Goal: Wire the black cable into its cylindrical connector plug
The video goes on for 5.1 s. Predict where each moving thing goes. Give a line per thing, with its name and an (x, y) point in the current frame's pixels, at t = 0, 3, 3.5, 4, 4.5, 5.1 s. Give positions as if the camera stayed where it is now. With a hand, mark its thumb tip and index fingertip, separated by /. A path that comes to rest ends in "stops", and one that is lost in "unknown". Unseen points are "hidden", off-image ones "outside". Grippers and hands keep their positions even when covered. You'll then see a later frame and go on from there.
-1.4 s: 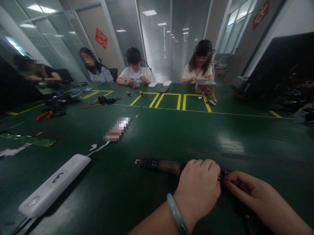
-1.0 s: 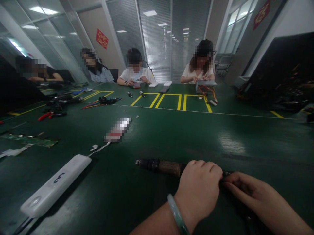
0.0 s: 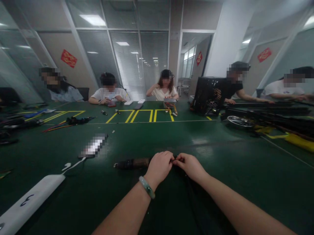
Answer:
left hand: (171, 162)/(174, 161) (180, 169)/(182, 159) (181, 168)/(183, 154) (171, 154)/(171, 149) (177, 164)/(176, 146) (175, 164)/(172, 159)

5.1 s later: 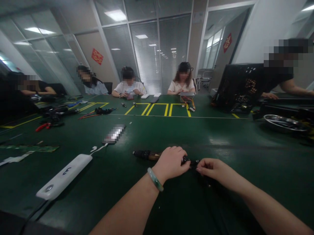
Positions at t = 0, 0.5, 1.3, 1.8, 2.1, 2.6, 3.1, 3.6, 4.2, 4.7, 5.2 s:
left hand: (191, 163)/(187, 158) (186, 164)/(188, 155) (189, 162)/(191, 160) (192, 164)/(193, 161) (193, 166)/(194, 163) (192, 168)/(193, 167) (192, 168)/(193, 167) (191, 166)/(192, 165) stops

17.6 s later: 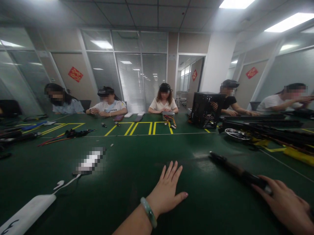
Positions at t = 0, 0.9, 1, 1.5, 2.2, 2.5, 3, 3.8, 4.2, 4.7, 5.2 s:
black and brown cylindrical tool with attached black cable: hidden (160, 176) (159, 176) (155, 177) stops
left hand: (187, 195)/(183, 167) (180, 181)/(181, 168) (178, 181)/(182, 171) (174, 181)/(176, 176) (175, 180)/(176, 175) (176, 179)/(176, 176) (178, 179)/(179, 177) (178, 179)/(178, 177) (177, 180)/(178, 178) (177, 179)/(178, 178) (175, 182)/(177, 180)

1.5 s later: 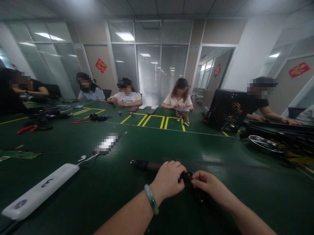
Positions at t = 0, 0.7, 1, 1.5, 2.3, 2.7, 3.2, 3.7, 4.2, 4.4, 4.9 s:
right hand: (193, 181)/(193, 182) (191, 175)/(193, 177) (193, 176)/(194, 176) (194, 179)/(193, 179) (191, 179)/(191, 181) (191, 180)/(191, 181) (192, 180)/(193, 181) (191, 182)/(191, 183) (191, 182)/(191, 183) (192, 181)/(191, 182) (191, 179)/(190, 181)

